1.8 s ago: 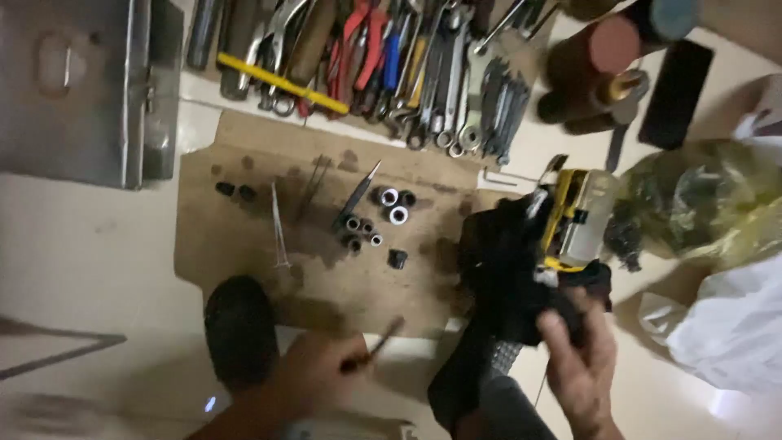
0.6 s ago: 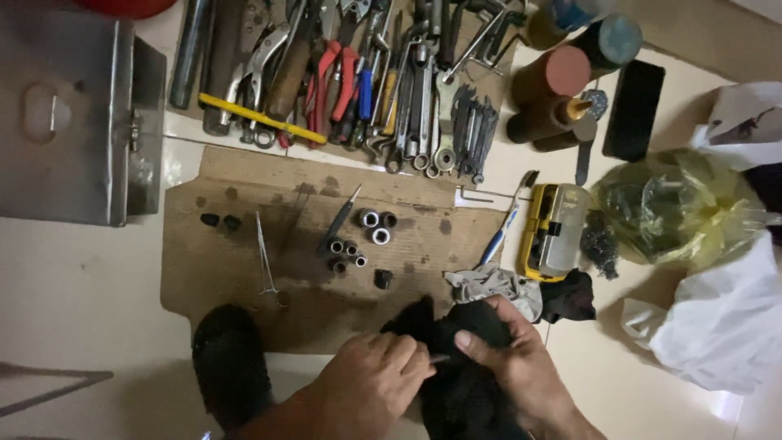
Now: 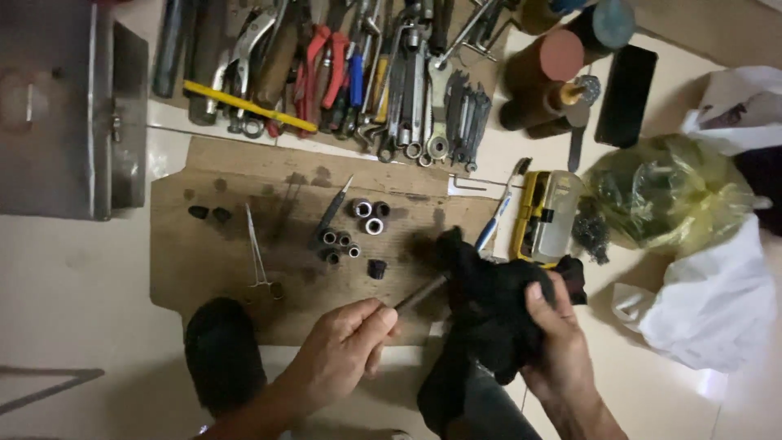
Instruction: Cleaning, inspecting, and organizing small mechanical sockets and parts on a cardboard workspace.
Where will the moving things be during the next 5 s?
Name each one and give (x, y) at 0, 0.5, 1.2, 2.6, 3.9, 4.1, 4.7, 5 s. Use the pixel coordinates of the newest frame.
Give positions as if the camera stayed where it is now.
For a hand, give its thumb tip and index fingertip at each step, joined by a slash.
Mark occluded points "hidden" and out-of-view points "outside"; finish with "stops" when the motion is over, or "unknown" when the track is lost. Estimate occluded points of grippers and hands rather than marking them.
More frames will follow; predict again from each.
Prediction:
black cleaning rag: (491, 312) (431, 279) (438, 282) (412, 304) (415, 309) (408, 315) (415, 330) (424, 375)
dark metal rod tool: (413, 301) hidden hidden hidden hidden hidden (390, 347) (390, 356)
left hand: (388, 312)/(392, 344) (417, 302)/(399, 330) (419, 292)/(396, 315) (400, 283)/(401, 284) (398, 329)/(381, 348) (406, 333)/(386, 349) (379, 346)/(376, 351) (415, 379)/(401, 362)
right hand: (533, 288)/(528, 278) (435, 269)/(449, 268) (449, 265)/(470, 267) (411, 333)/(409, 320) (425, 370)/(415, 349) (422, 373)/(412, 361) (433, 384)/(424, 374) (424, 368)/(435, 357)

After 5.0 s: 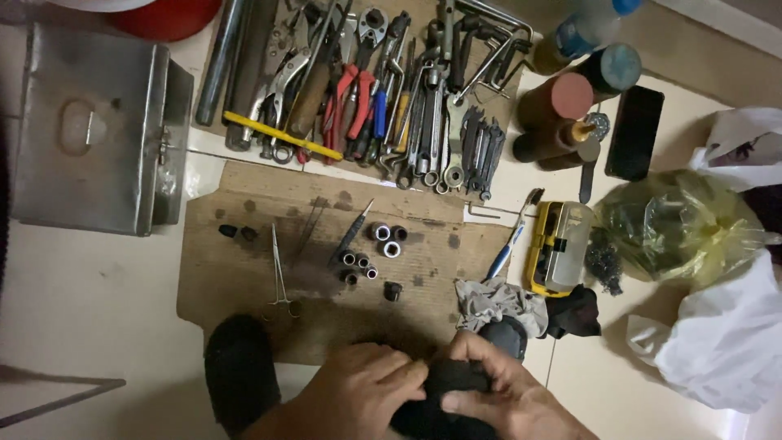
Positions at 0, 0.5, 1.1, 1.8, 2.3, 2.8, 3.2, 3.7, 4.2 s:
black cleaning rag: (442, 397) (432, 363) (441, 353) (478, 332) (466, 381) (468, 362) (460, 366) (460, 321) (465, 308)
dark metal rod tool: (409, 377) (409, 392) (407, 356) (406, 317) (423, 345) (410, 320) (432, 372) (401, 321) (422, 266)
left hand: (434, 401)/(420, 384) (401, 394)/(402, 385) (407, 380)/(382, 399) (375, 317)/(365, 349) (412, 350)/(401, 342) (414, 337)/(434, 328) (426, 385)/(429, 405) (405, 340)/(410, 332) (401, 336)/(407, 319)
right hand: (442, 390)/(453, 380) (430, 404)/(446, 385) (429, 414)/(438, 398) (505, 304)/(500, 301) (463, 312)/(466, 319) (463, 338)/(464, 325) (445, 353)/(454, 338) (447, 333)/(458, 303) (418, 285)/(430, 300)

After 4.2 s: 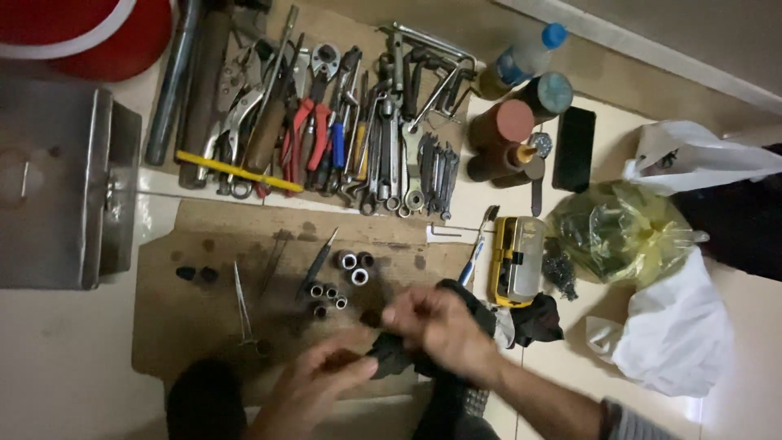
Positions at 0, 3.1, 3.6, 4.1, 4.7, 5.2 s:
black cleaning rag: (428, 336) (428, 336) (428, 336) (428, 336) (459, 337) (468, 325)
left hand: (371, 365)/(376, 347) (339, 418)/(333, 429) (303, 383)/(307, 381) (319, 382)/(321, 366) (358, 273)/(354, 247) (348, 260)/(333, 253)

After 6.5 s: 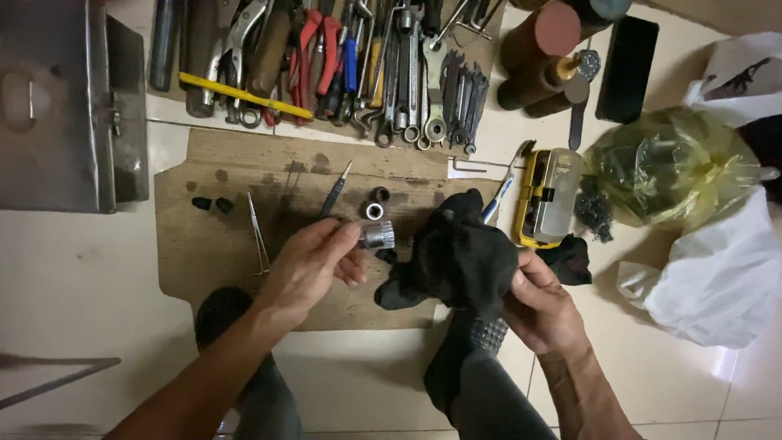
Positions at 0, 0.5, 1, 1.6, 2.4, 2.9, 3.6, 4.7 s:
black cleaning rag: (458, 259) (430, 278) (419, 281) (432, 269) (425, 282) (412, 284) (424, 268) (417, 261)
large chrome socket: (376, 235) hidden hidden (407, 270) hidden hidden hidden (371, 123)
left hand: (355, 226)/(362, 243) (411, 298)/(394, 309) (411, 308)/(419, 306) (398, 290)/(396, 291) (377, 323)/(409, 302) (394, 319)/(415, 288) (413, 275)/(426, 248) (347, 230)/(357, 218)
right hand: (514, 277)/(505, 278) (445, 264)/(444, 258) (442, 292)/(445, 276) (451, 260)/(446, 242) (441, 291)/(446, 259) (426, 302)/(429, 275) (425, 281)/(427, 246) (391, 127)/(371, 119)

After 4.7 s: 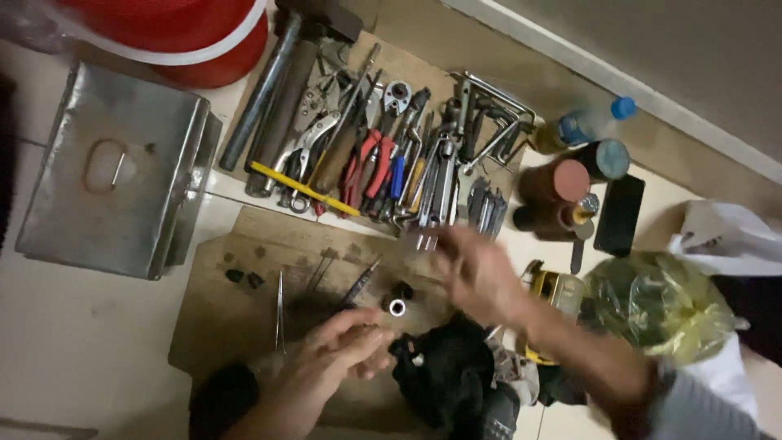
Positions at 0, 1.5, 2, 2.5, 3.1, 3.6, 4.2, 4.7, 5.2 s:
black cleaning rag: (442, 373) (437, 366) (460, 363) (462, 353) (465, 368) (468, 406) (491, 347) (493, 339) (470, 367)
large chrome socket: (422, 242) hidden hidden hidden hidden hidden hidden hidden (436, 71)
large chrome socket: (396, 307) (396, 307) (397, 307) hidden hidden (459, 376) (468, 354) (450, 334) (449, 340)
left hand: (383, 333)/(385, 317) (352, 335)/(347, 309) (394, 306)/(393, 300) (447, 346)/(456, 349) (452, 359)/(451, 376) (465, 389)/(460, 371) (482, 380)/(490, 341) (441, 341)/(465, 321) (460, 380)/(449, 375)
right hand: (439, 250)/(420, 237) (451, 379)/(483, 344) (502, 371)/(497, 351) (461, 390)/(467, 341) (479, 355)/(469, 338) (461, 346)/(455, 367) (502, 342)/(484, 361) (515, 348)/(502, 314) (484, 347)/(456, 355)

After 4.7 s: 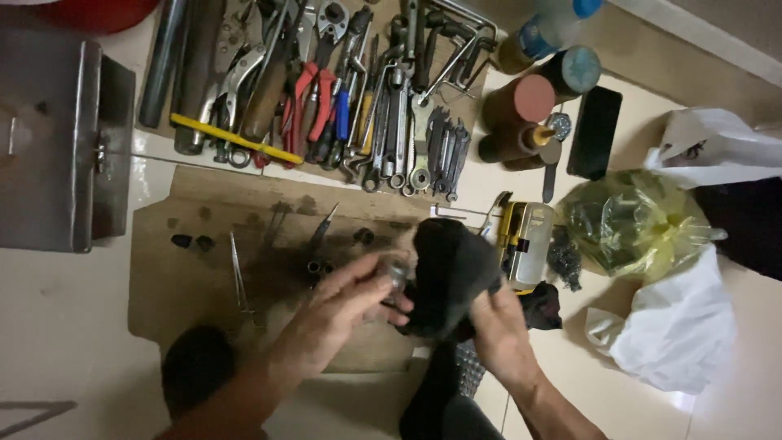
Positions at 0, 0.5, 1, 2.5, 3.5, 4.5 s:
black cleaning rag: (450, 275) (419, 305) (417, 309) (399, 279) stops
large chrome socket: (395, 274) (394, 280) (393, 286) outside outside outside
left hand: (386, 281)/(415, 259) (414, 319)/(404, 316) (381, 281)/(384, 285) (259, 301)/(270, 298) (271, 311)/(278, 306) (275, 312)/(277, 308)
right hand: (472, 282)/(462, 250) (432, 284)/(408, 295) (430, 328)/(450, 291) outside (381, 3)/outside outside

